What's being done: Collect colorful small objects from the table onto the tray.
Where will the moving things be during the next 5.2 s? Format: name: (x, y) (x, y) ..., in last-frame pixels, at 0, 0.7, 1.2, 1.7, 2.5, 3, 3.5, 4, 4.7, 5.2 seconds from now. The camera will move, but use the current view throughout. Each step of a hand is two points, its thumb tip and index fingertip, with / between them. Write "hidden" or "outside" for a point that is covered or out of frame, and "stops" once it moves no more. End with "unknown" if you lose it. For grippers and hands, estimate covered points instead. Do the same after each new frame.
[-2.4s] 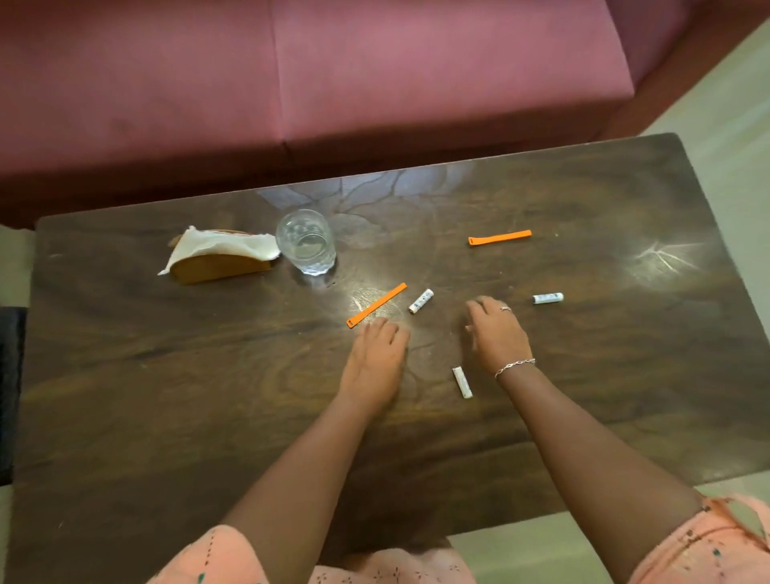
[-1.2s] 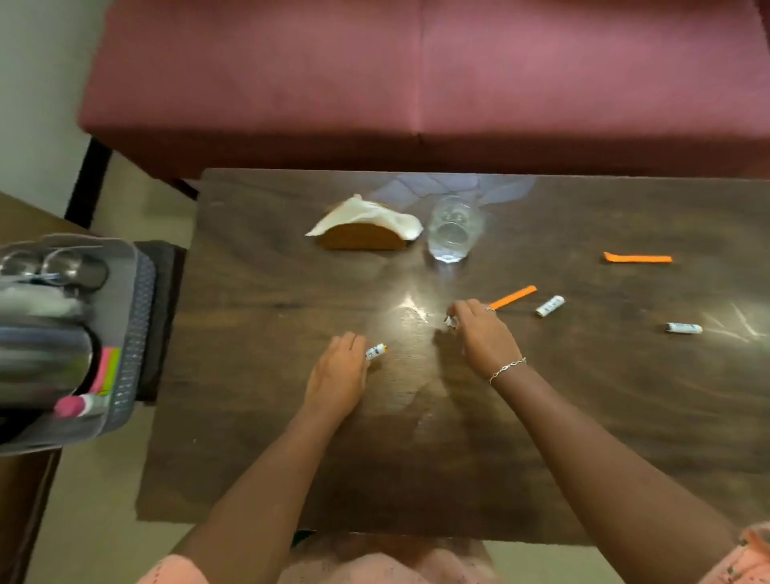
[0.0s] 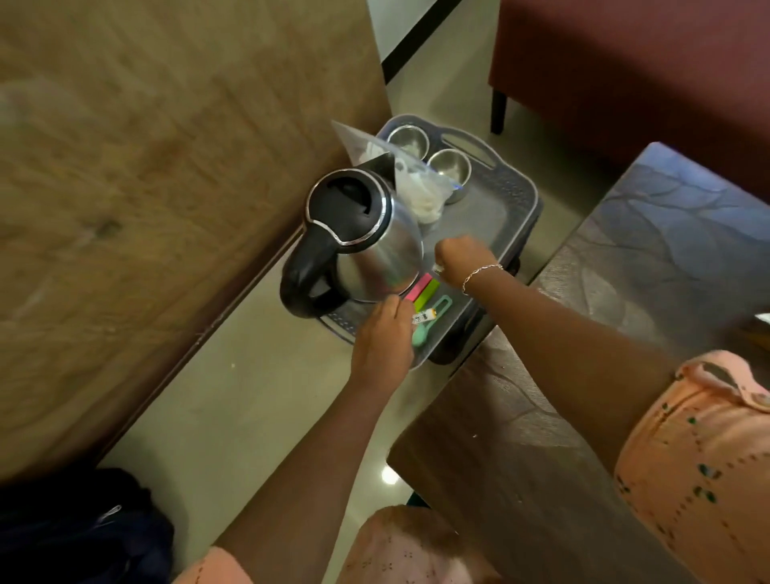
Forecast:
white AA battery: (423, 317) (451, 300) (451, 284) hidden hidden hidden hidden (442, 276) stops
white AA battery: (438, 269) (447, 271) (454, 273) stops
white AA battery: outside outside outside outside outside outside outside outside (455, 305) (445, 282)
white AA battery: outside outside outside outside outside outside outside outside (504, 246) (450, 261)
left hand: (409, 346)/(411, 325) (424, 302)/(422, 311) (449, 259)/(454, 254) (483, 289)/(498, 269) outside outside outside (760, 469)/(755, 456) (450, 313)/(446, 294) (436, 288)/(437, 275)
right hand: (447, 264)/(446, 256) (481, 232)/(478, 225) (559, 271)/(557, 263) (591, 311)/(600, 290) outside outside outside outside (503, 252)/(503, 238) (462, 255)/(459, 250)

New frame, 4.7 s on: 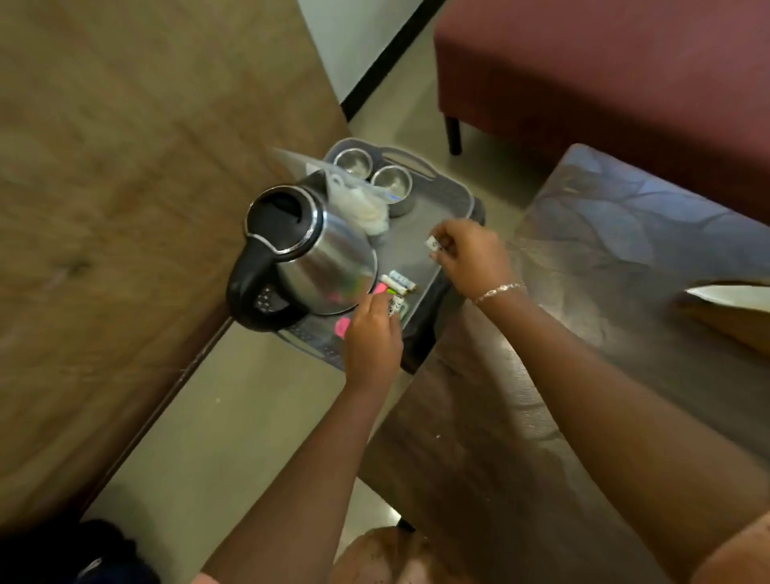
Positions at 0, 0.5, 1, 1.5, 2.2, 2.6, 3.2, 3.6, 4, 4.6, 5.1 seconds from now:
white AA battery: (396, 305) (387, 284) (410, 277) hidden hidden (388, 287) stops
white AA battery: (433, 244) (396, 266) hidden hidden hidden (399, 265) stops
orange bag clip: outside outside outside outside outside outside outside outside outside outside (484, 299)
orange bag clip: outside outside outside outside outside outside outside outside outside outside (614, 285)
left hand: (392, 313)/(387, 295) (382, 292)/(382, 280) (402, 258)/(409, 255) (416, 271)/(423, 262) (411, 270)/(411, 259) (498, 317)/(485, 272) outside outside outside (724, 463)/(724, 459) (454, 324)/(451, 324)
right hand: (433, 250)/(434, 238) (410, 261)/(408, 258) (458, 232)/(454, 226) (512, 281)/(511, 278) (508, 301)/(507, 298) (538, 330)/(559, 288) outside outside outside outside (629, 255)/(652, 255)

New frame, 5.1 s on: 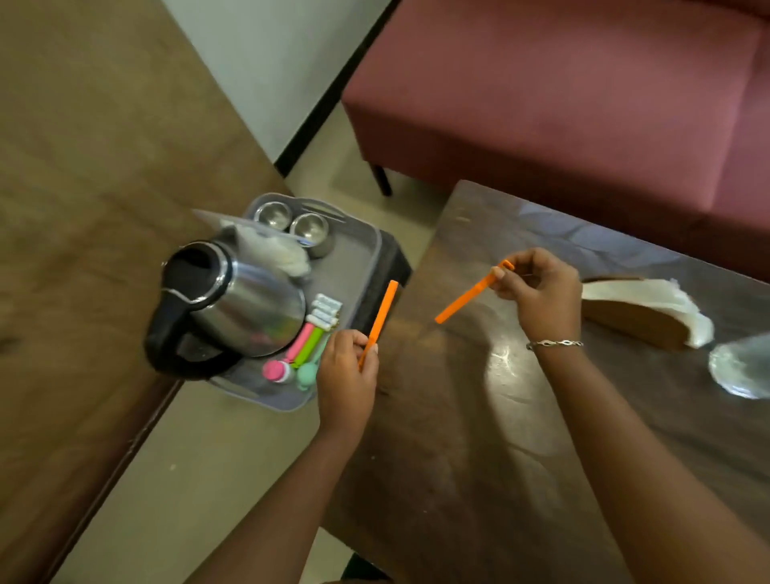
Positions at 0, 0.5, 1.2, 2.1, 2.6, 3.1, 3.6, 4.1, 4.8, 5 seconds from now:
orange bag clip: (380, 319) (296, 317) (313, 296) (336, 248) (336, 245) (357, 265) (350, 287) stops
orange bag clip: (473, 293) (336, 275) (351, 294) (343, 284) stops
left hand: (362, 346)/(359, 346) (293, 344)/(290, 343) (306, 318)/(302, 317) (314, 315)/(313, 308) (331, 269)/(330, 272) (343, 280)/(344, 277) (344, 296)/(338, 286) (330, 319)/(323, 294) (327, 313)/(326, 292) (331, 314)/(332, 290)
right hand: (486, 267)/(494, 265) (341, 248)/(341, 250) (366, 257)/(364, 248) (339, 258)/(342, 251) (340, 253)/(342, 249) (385, 264)/(384, 264) (383, 265)/(381, 266) (383, 271)/(381, 272) (386, 279)/(384, 281) (387, 284)/(386, 285)

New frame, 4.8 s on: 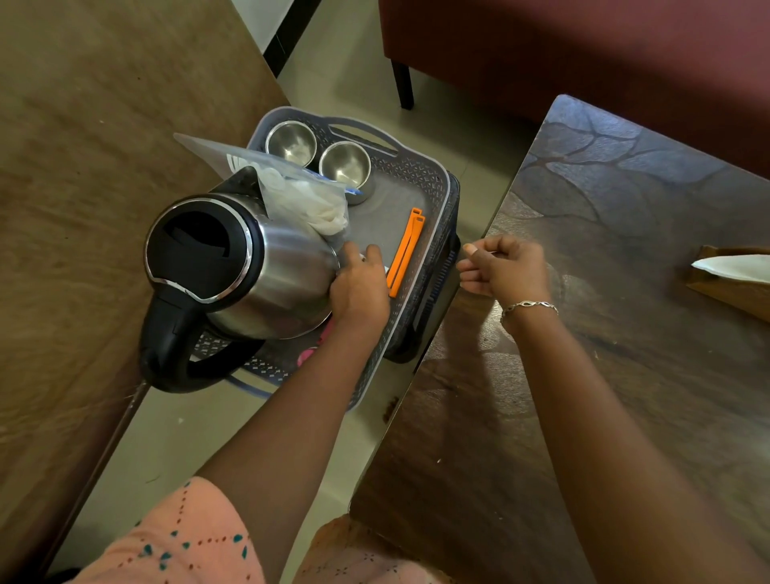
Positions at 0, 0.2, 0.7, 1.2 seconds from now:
left hand: (373, 283)/(369, 255) (378, 284)/(378, 252) (384, 289)/(383, 252) (357, 318)/(368, 272)
right hand: (465, 245)/(468, 251) (468, 253)/(471, 257) (473, 257)/(476, 264) (484, 280)/(493, 268)

